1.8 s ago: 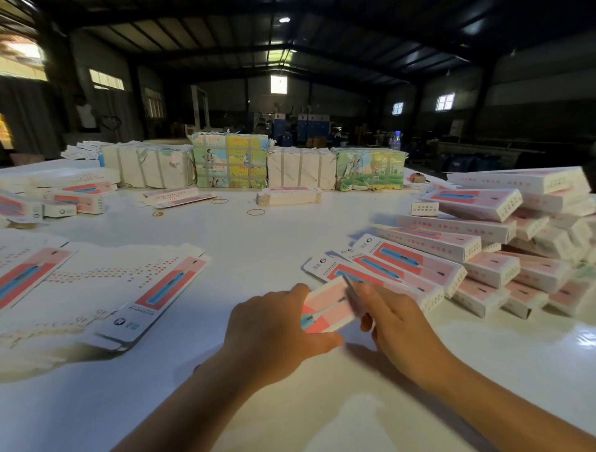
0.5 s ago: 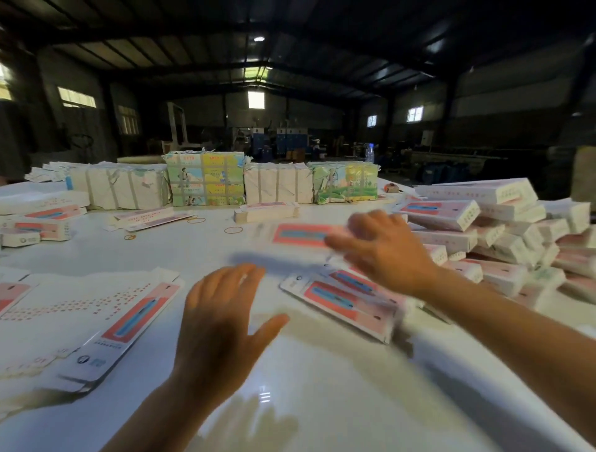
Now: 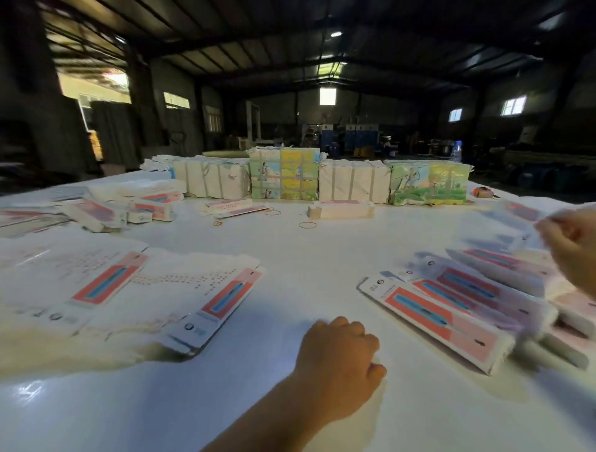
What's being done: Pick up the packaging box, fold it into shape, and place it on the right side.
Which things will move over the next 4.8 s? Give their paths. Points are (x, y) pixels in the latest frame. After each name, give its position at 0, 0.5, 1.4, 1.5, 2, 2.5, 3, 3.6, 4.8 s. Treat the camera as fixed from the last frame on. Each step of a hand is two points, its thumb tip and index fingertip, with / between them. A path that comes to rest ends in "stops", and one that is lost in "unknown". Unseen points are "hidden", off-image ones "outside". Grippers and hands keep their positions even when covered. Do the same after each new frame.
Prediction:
pink and white toothbrush box: (523, 212) (594, 237) stops
pink and white toothbrush box: (216, 300) (216, 300) (271, 278) (317, 284) (397, 328) (400, 333) (389, 340) (386, 330) (406, 333)
left hand: (385, 351)/(375, 336) (308, 301)/(299, 288) (289, 300)/(249, 265) (331, 306)/(296, 259) (394, 365)/(379, 281) (418, 375)/(405, 293) (408, 372)/(406, 307) (406, 345)/(378, 298) (433, 353)/(399, 294)
right hand: (533, 226)/(534, 244) (376, 388)/(403, 398) (387, 363)/(398, 377) (391, 360)/(389, 365) (443, 312)/(438, 327) (439, 320)/(410, 317) (441, 354)/(433, 361) (426, 321)/(418, 308) (429, 315)/(428, 283)

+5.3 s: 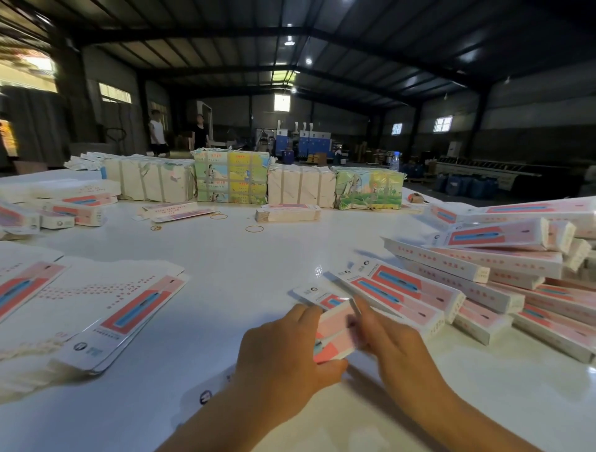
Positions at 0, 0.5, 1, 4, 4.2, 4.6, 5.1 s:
pink and white toothbrush box: (328, 337) (331, 333) (333, 335) hidden hidden (526, 208) (526, 208)
pink and white toothbrush box: (126, 310) (126, 310) (126, 310) (132, 311) (142, 292) (276, 314) (293, 342)
left hand: (353, 351)/(329, 295) (354, 367)/(328, 309) (355, 384)/(325, 322) (157, 307)/(108, 287) (144, 293)/(116, 269) (265, 275)/(274, 283) (283, 300)/(288, 311)
right hand: (362, 305)/(335, 318) (370, 307)/(350, 306) (358, 320)/(341, 292) unknown

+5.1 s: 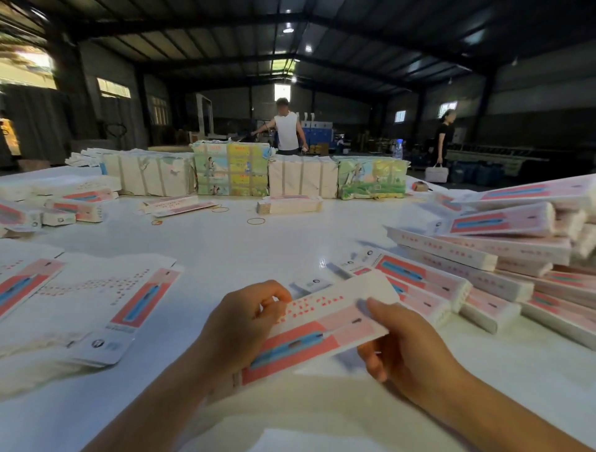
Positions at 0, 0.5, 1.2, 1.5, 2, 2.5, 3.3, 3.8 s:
pink and white toothbrush box: (291, 337) (315, 325) (316, 329) (301, 300) (318, 311) (321, 323) (318, 322) (318, 320)
left hand: (281, 294)/(286, 305) (360, 363)/(325, 286) (340, 366)/(326, 283) (323, 325)/(304, 283) (341, 338)/(315, 297) (346, 344)/(318, 288) (345, 344)/(321, 298) (345, 346)/(321, 276)
right hand: (355, 310)/(345, 321) (369, 316)/(332, 308) (373, 331)/(363, 334) (398, 284)/(389, 292) (365, 299)/(359, 292) (361, 303)/(355, 296) (369, 298)/(361, 286) (374, 292)/(359, 272)

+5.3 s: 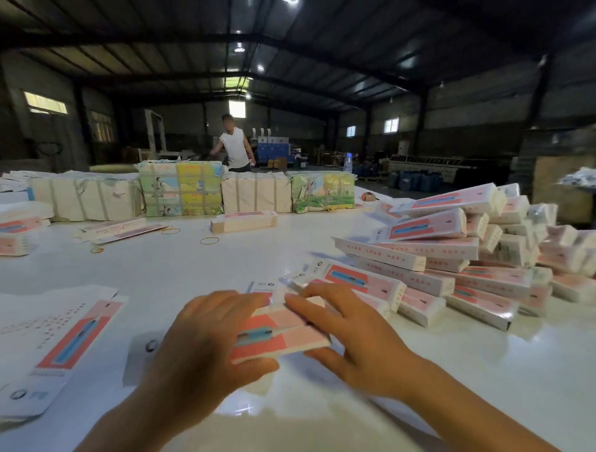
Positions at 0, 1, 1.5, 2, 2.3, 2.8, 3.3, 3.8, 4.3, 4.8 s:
pink and white toothbrush box: (259, 334) hidden hidden hidden (392, 244) stops
pink and white toothbrush box: (63, 342) (63, 342) (72, 337) (158, 285) (250, 337) (247, 326) (254, 334) (251, 319) (250, 324) (256, 332)
left hand: (273, 360)/(258, 300) (188, 342)/(186, 333) (100, 345)/(34, 329) (139, 268)/(150, 258) (243, 309)/(251, 312) (282, 354)/(253, 286) (278, 379)/(257, 300) (283, 345)/(257, 294) (283, 342)/(248, 313) (286, 353)/(251, 301)
right hand: (300, 341)/(286, 289) (309, 360)/(312, 366) unknown

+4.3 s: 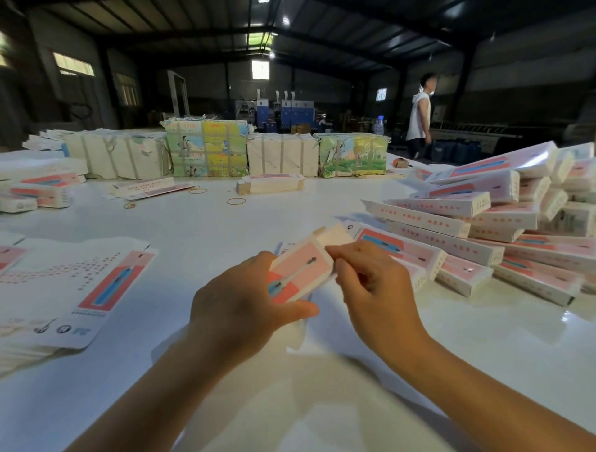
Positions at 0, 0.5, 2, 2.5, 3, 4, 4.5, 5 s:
pink and white toothbrush box: (287, 278) (293, 286) (287, 290) (286, 285) (265, 294) (405, 197) stops
left hand: (318, 299)/(280, 269) (321, 311)/(283, 258) (320, 308)/(285, 247) (305, 311)/(270, 273) (295, 323)/(272, 251) (206, 277)/(215, 283) (141, 276)/(92, 259) (129, 300)/(74, 276)
right hand: (337, 258)/(318, 249) (326, 269)/(316, 278) (337, 266)/(312, 276) (294, 283)/(301, 233) (291, 306)/(280, 260) (355, 276)/(359, 284) (332, 305)/(341, 317) (331, 298)/(336, 308)

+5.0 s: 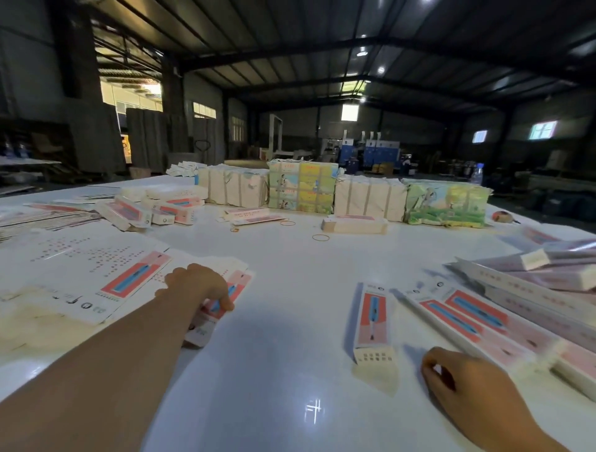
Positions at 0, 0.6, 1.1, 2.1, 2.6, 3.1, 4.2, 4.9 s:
pink and white toothbrush box: (222, 296) (401, 322) (419, 332) (434, 344) (448, 361) (440, 360) (446, 370) (443, 365)
left hand: (230, 311)/(196, 281) (403, 331)/(369, 292) (386, 359)/(381, 281) (410, 346)/(386, 303) (422, 367)/(400, 300) (427, 357)/(400, 299) (418, 374)/(394, 315) (404, 367)/(397, 308)
right hand: (419, 357)/(425, 369) (423, 355)/(425, 360) (457, 301)/(423, 300) (473, 313)/(462, 312) (439, 328)/(442, 305) (437, 323)/(496, 278) (463, 326)/(434, 324) (405, 373)/(412, 287)

